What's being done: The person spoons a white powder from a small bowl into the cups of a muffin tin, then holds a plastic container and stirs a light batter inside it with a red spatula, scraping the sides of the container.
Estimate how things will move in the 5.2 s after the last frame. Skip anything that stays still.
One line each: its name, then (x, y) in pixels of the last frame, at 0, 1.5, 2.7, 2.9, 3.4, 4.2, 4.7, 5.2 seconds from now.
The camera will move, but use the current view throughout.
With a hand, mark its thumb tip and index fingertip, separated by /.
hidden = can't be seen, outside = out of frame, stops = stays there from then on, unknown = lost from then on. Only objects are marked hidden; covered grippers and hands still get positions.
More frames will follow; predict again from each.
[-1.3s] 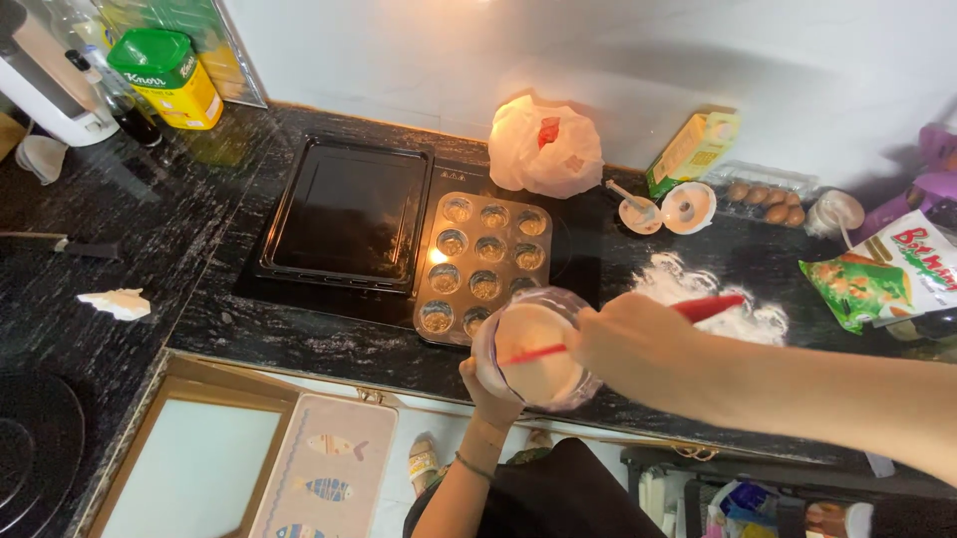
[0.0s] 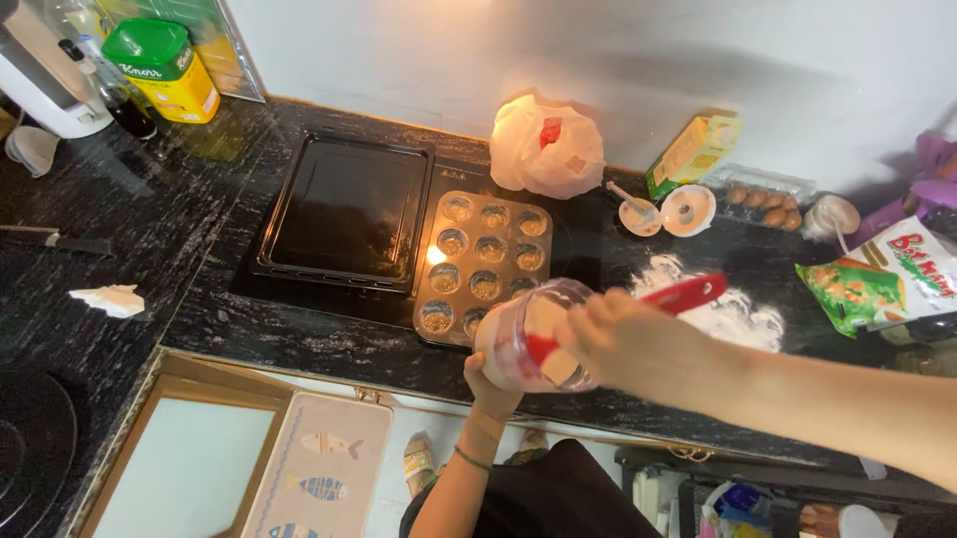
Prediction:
clear plastic container of batter: (535, 341) (527, 324) (500, 313) (502, 312) (503, 311) (498, 303) (496, 310) (504, 312)
red silicone spatula: (621, 317) (656, 306) (707, 283) (716, 277) (631, 304) (616, 295) (663, 310) (680, 312)
left hand: (479, 352)/(511, 306) (462, 346)/(498, 299) (437, 341)/(467, 295) (438, 339)/(470, 294) (438, 339)/(468, 292) (436, 330)/(466, 286) (434, 335)/(467, 294) (441, 335)/(475, 294)
right hand: (615, 335)/(598, 322) (643, 323)/(645, 308) (770, 291)/(685, 263) (747, 292)/(690, 266) (650, 313)/(651, 325) (657, 315)/(617, 277) (721, 326)/(654, 291) (745, 332)/(698, 299)

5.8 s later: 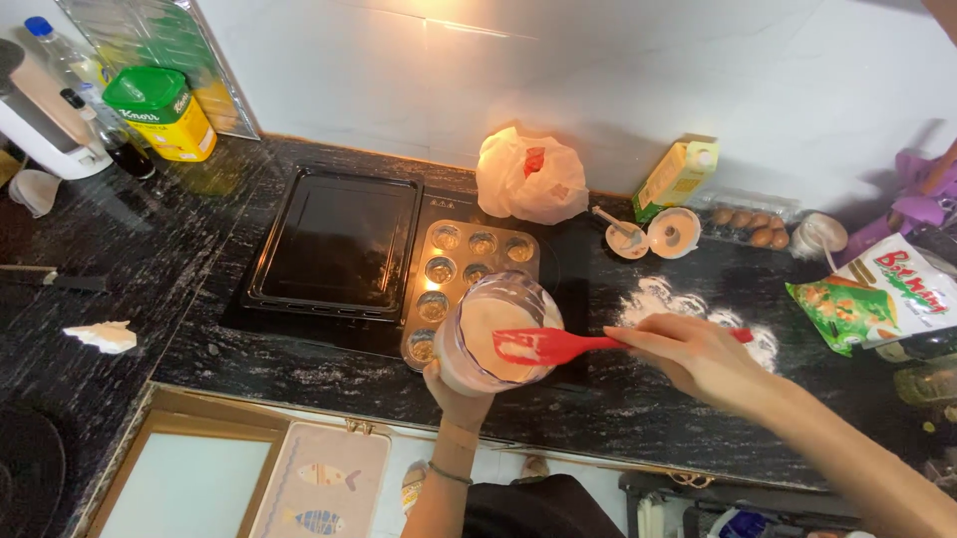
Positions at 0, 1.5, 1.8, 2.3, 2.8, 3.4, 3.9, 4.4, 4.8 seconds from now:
clear plastic container of batter: (496, 335) (514, 351) (510, 343) (491, 339) (489, 335) (483, 330) (462, 319) (450, 307) (455, 319)
red silicone spatula: (606, 342) (600, 269) (599, 293) (650, 319) (701, 312) (625, 322) (572, 340) (607, 358) (590, 368)
left hand: (432, 359)/(465, 310) (449, 368)/(485, 319) (444, 364)/(479, 319) (426, 362)/(461, 316) (429, 360)/(464, 313) (415, 351)/(451, 307) (396, 328)/(439, 291) (392, 310)/(434, 281) (403, 314)/(441, 291)
right hand: (643, 358)/(613, 329) (620, 284)/(602, 282) (627, 299)/(602, 291) (712, 324)/(630, 300) (760, 322)/(684, 298) (668, 335)/(659, 338) (609, 358)/(589, 333) (644, 397)/(636, 366) (611, 408)/(602, 393)

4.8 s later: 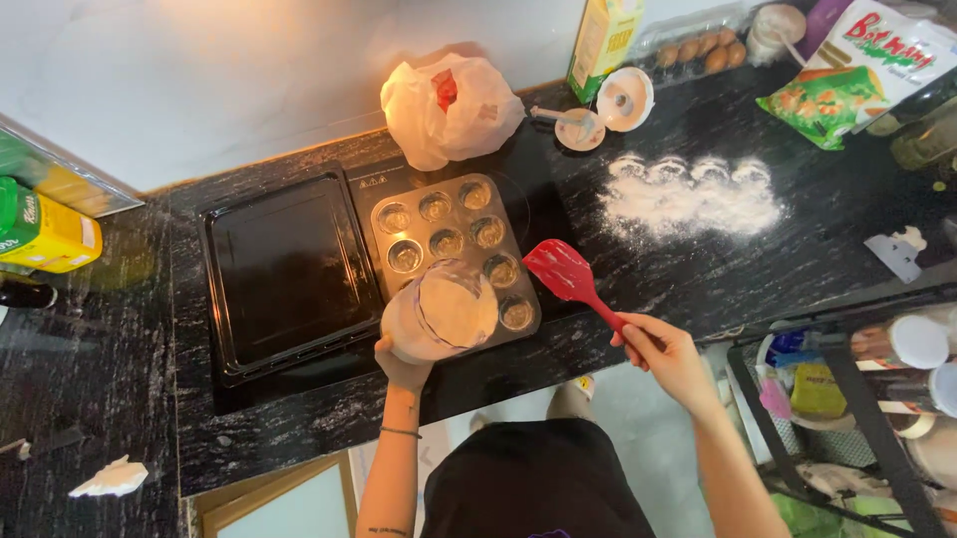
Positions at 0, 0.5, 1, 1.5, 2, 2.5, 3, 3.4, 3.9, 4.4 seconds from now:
clear plastic container of batter: (438, 312) (446, 306) (455, 309) (455, 308) (451, 307) (452, 305) (451, 305) (450, 302) (452, 305) (452, 297)
red silicone spatula: (592, 299) (606, 324) (610, 330) (613, 332) (620, 330) (603, 315) (529, 293) (540, 292) (560, 291) (559, 291)
left hand: (383, 337)/(411, 290) (398, 325)/(410, 283) (407, 321)/(419, 284) (407, 318)/(421, 284) (404, 317)/(420, 289) (403, 316)/(416, 280) (403, 316)/(418, 281) (402, 313)/(417, 275) (401, 316)/(416, 283) (399, 308)/(420, 275)
right hand: (629, 330)/(614, 318) (637, 356)/(623, 345) (641, 364)/(627, 351) (646, 367)/(631, 354) (652, 368)/(638, 355) (636, 352)/(622, 337) (568, 314)/(556, 307) (578, 324)/(573, 302) (597, 322)/(594, 300) (597, 325)/(592, 301)

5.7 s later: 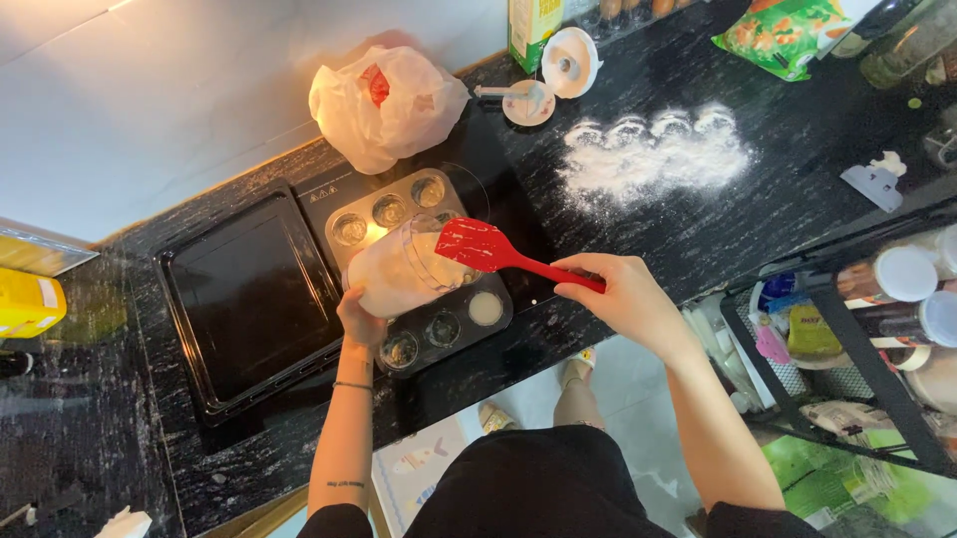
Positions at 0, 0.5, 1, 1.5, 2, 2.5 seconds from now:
clear plastic container of batter: (408, 266) (406, 262) (386, 239) (387, 225) stops
red silicone spatula: (517, 260) (509, 255) (512, 251) (509, 211) (464, 223) (458, 241)
left hand: (359, 287)/(367, 253) (354, 287)/(380, 253) (340, 268)/(364, 227) (344, 245)/(360, 216) stops
right hand: (560, 289)/(555, 265) (554, 284)/(550, 259) (557, 281)/(552, 254) (549, 243)/(547, 219) (498, 238)/(497, 234) (492, 248)/(491, 262)

